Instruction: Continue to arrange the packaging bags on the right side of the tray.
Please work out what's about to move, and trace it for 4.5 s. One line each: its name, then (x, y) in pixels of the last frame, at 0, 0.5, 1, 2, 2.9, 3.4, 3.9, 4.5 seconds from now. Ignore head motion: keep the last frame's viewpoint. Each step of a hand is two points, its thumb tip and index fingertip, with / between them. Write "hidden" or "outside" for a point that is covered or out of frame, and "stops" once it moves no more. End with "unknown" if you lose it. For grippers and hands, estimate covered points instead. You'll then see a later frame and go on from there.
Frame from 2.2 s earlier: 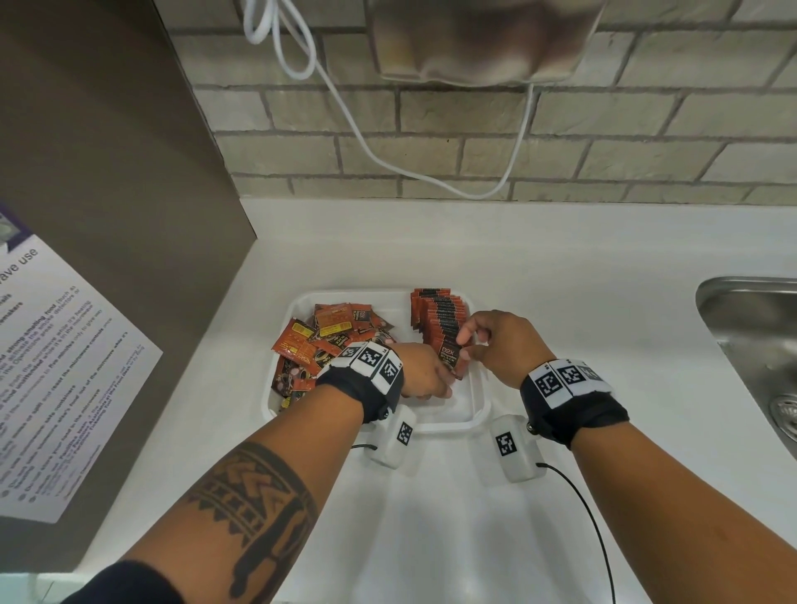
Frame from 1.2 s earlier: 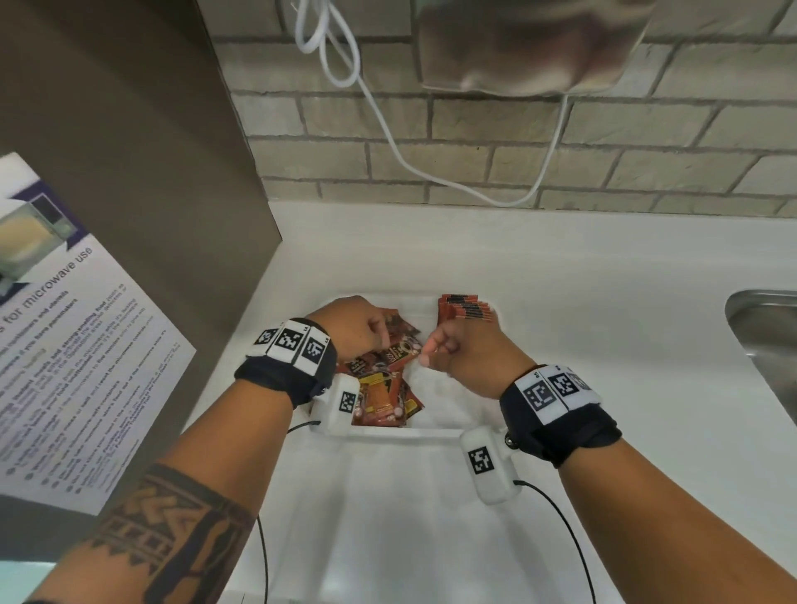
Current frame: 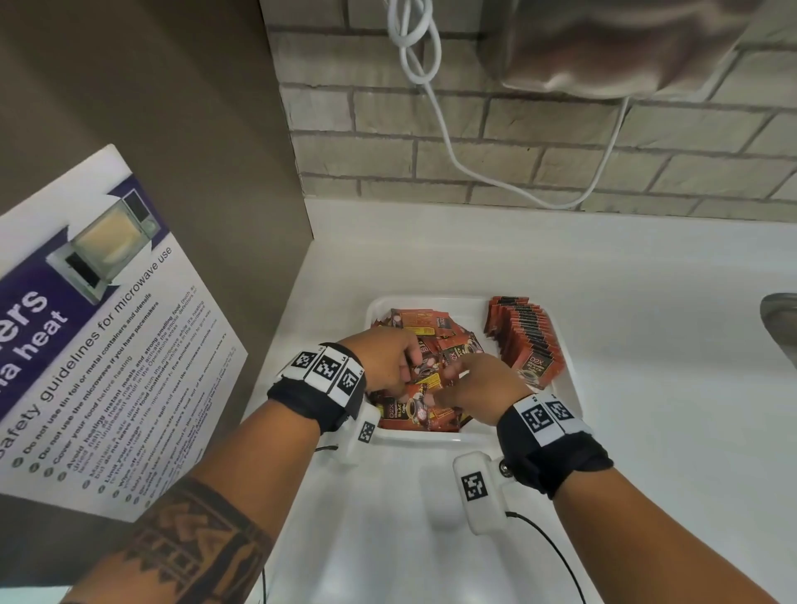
bunch of orange sachets: (430, 380) (433, 377) (464, 381) (487, 320) (474, 319) (474, 321) (492, 313) (494, 310)
left hand: (406, 402)/(419, 366) (420, 377)/(416, 349) (429, 339)/(431, 345) (495, 327)/(499, 281) (482, 317)/(477, 276) (476, 296)/(481, 289) (496, 305)/(493, 277) (485, 278)/(492, 280)
right hand: (425, 397)/(446, 386) (429, 397)/(456, 393) (472, 397)/(474, 388) (503, 310)/(493, 297) (529, 324)/(520, 296) (510, 315)/(515, 303) (499, 303)/(499, 289) (497, 316)/(501, 292)

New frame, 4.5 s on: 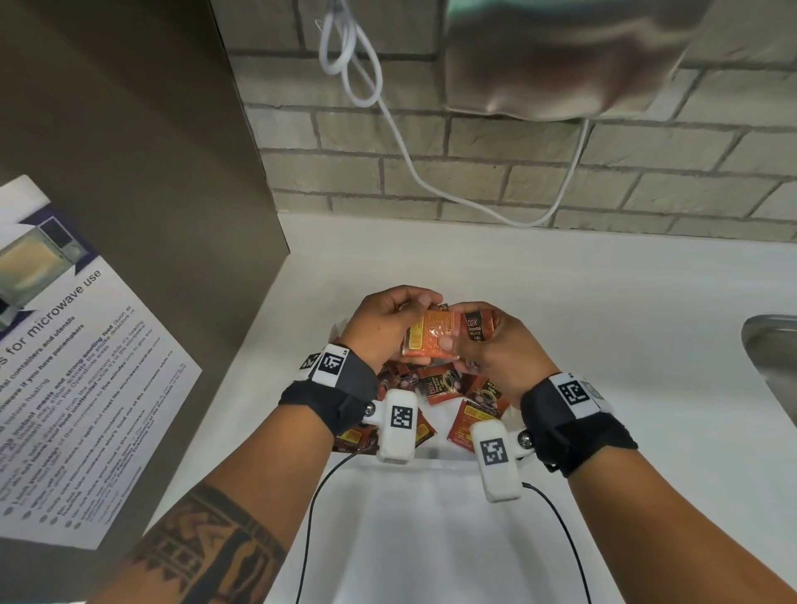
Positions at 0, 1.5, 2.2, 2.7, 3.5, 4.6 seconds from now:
bunch of orange sachets: (440, 333) (453, 323) (432, 322) (437, 329) (444, 321) (442, 414)
left hand: (431, 300)/(440, 302) (465, 350)/(456, 311) (432, 331)/(417, 287) (422, 320)/(426, 307) (474, 322)/(474, 293) (467, 418)/(462, 423)
right hand: (440, 339)/(448, 315) (440, 323)/(449, 298) (443, 334)/(448, 309) (455, 335)/(452, 308) (411, 337)/(428, 306) (471, 446)/(475, 418)

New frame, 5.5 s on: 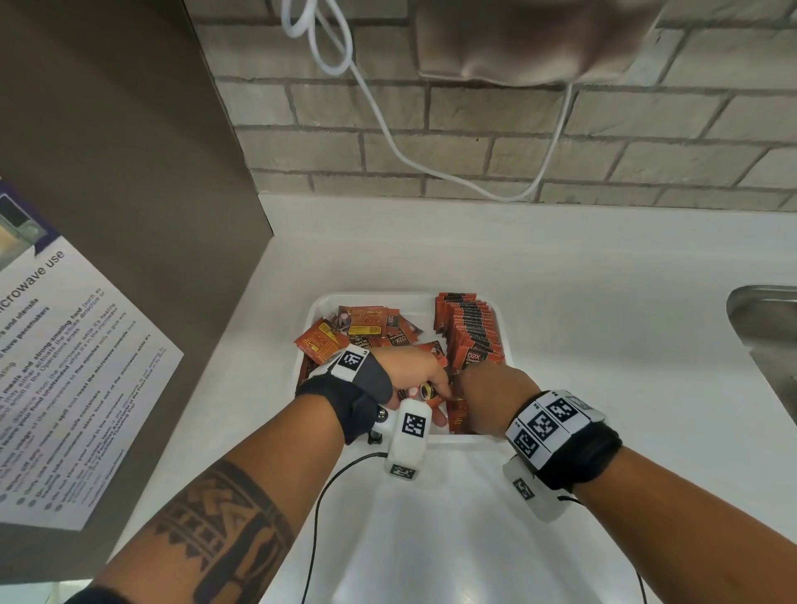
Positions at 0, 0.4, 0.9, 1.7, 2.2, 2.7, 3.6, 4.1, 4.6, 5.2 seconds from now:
bunch of orange sachets: (427, 394) (431, 394) (427, 390) hidden hidden hidden (440, 351) (419, 357) (399, 364) (401, 358)
left hand: (445, 394)/(445, 398) (451, 400)/(452, 404) (446, 391)/(444, 394) (458, 404)/(450, 405) (471, 404)/(464, 399) (473, 405)/(464, 401) (431, 389)/(440, 383) (406, 366)/(401, 366) (425, 361)/(415, 364) (420, 349)/(408, 350)
right hand: (461, 411)/(462, 394) (455, 414)/(459, 395) (464, 412)/(457, 392) (488, 356)/(469, 349) (501, 351)/(492, 342) (499, 351)/(487, 343) (488, 342)/(483, 337) (425, 390)/(431, 375) (433, 390)/(434, 369) (444, 392)/(456, 395)

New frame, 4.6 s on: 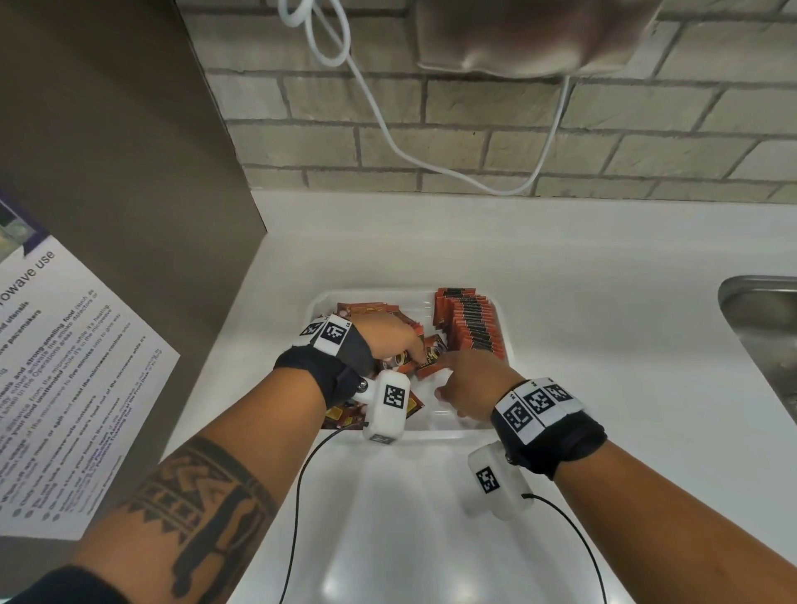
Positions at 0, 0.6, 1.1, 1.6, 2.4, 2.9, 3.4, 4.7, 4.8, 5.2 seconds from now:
bunch of orange sachets: (401, 361) (403, 355) (403, 361) (408, 367) (407, 368) (407, 369) (387, 351) (401, 330) (404, 343) (414, 321)
left hand: (427, 357)/(417, 360) (422, 346)/(410, 346) (425, 351)/(399, 359) (429, 357)/(409, 361) (429, 358)/(408, 364) (432, 359)/(409, 360) (425, 351)/(400, 357) (415, 335)/(427, 340) (412, 329)/(422, 328) (437, 331)/(447, 321)
right hand: (436, 386)/(435, 365) (447, 387)/(458, 390) (455, 385)/(464, 382) (460, 389)/(475, 392) (459, 388)/(481, 399) (461, 379)/(472, 387) (445, 367)/(443, 348) (395, 383)/(375, 277) (394, 370)/(365, 283) (403, 361)/(385, 279)

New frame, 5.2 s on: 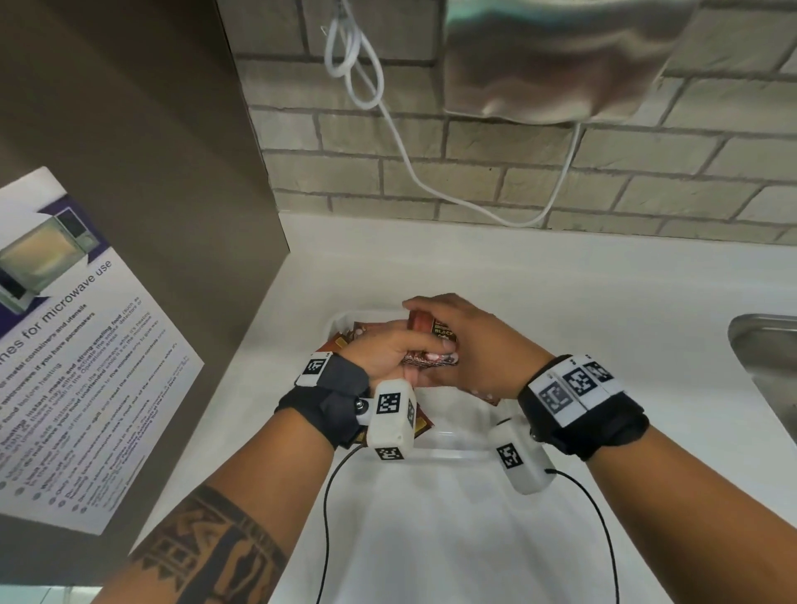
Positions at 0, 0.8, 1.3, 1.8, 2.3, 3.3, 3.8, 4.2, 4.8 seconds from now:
bunch of orange sachets: (430, 341) (426, 352) (461, 424) (469, 424) (468, 425) (465, 367) (463, 365) (446, 371) (467, 420)
orange and black sachet: hidden (480, 360) (491, 390) (500, 390) (497, 390) (501, 390) (501, 390) hidden hidden
orange and black sachet: hidden hidden hidden hidden hidden (469, 349) (478, 360) (492, 388) (494, 392)
left hand: (452, 352)/(461, 342) (453, 374)/(437, 376) (479, 425)/(467, 425) (490, 424)/(476, 419) (486, 432)/(477, 421) (488, 379)/(495, 363) (483, 391)/(483, 367) (454, 395)/(438, 395) (484, 422)/(469, 421)
right hand: (418, 379)/(404, 300) (494, 347)/(492, 346) (493, 375)/(492, 375) (505, 386)/(503, 371) (500, 388)/(503, 372) (488, 352)/(491, 344) (494, 351)/(495, 353) (506, 370)/(506, 374) (499, 383)/(503, 376)

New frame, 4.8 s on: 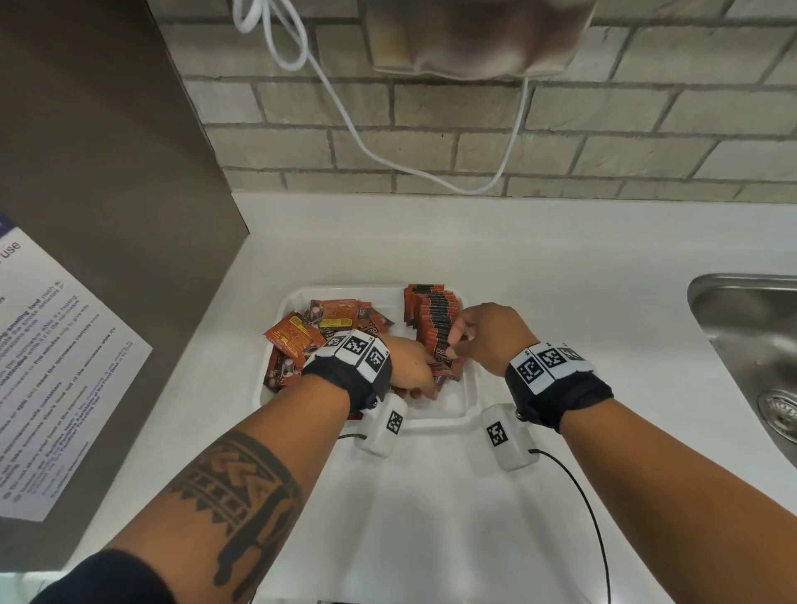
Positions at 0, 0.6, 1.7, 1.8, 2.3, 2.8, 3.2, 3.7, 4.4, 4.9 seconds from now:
bunch of orange sachets: (421, 390) (422, 378) (419, 396) (421, 396) (421, 396) (423, 393) (430, 377) (411, 349) (395, 348) (414, 399)
orange and black sachet: hidden hidden hidden hidden hidden hidden hidden (422, 351) (438, 372) (445, 376)
left hand: (437, 391)/(423, 391) (436, 388)/(431, 385) (442, 395)/(428, 396) (442, 398)/(427, 398) (448, 398)/(431, 398) (446, 397)/(432, 397) (431, 395)/(428, 391) (425, 380)/(438, 362) (421, 372)/(397, 378) (442, 399)/(421, 398)
right hand: (451, 352)/(454, 344) (454, 341)/(455, 335) (451, 355)/(457, 353) (455, 353)/(452, 351) (449, 357)/(449, 350) (446, 360)/(449, 349) (451, 358)/(447, 347) (437, 344)/(435, 337) (450, 354)/(448, 358) (451, 358)/(445, 360)

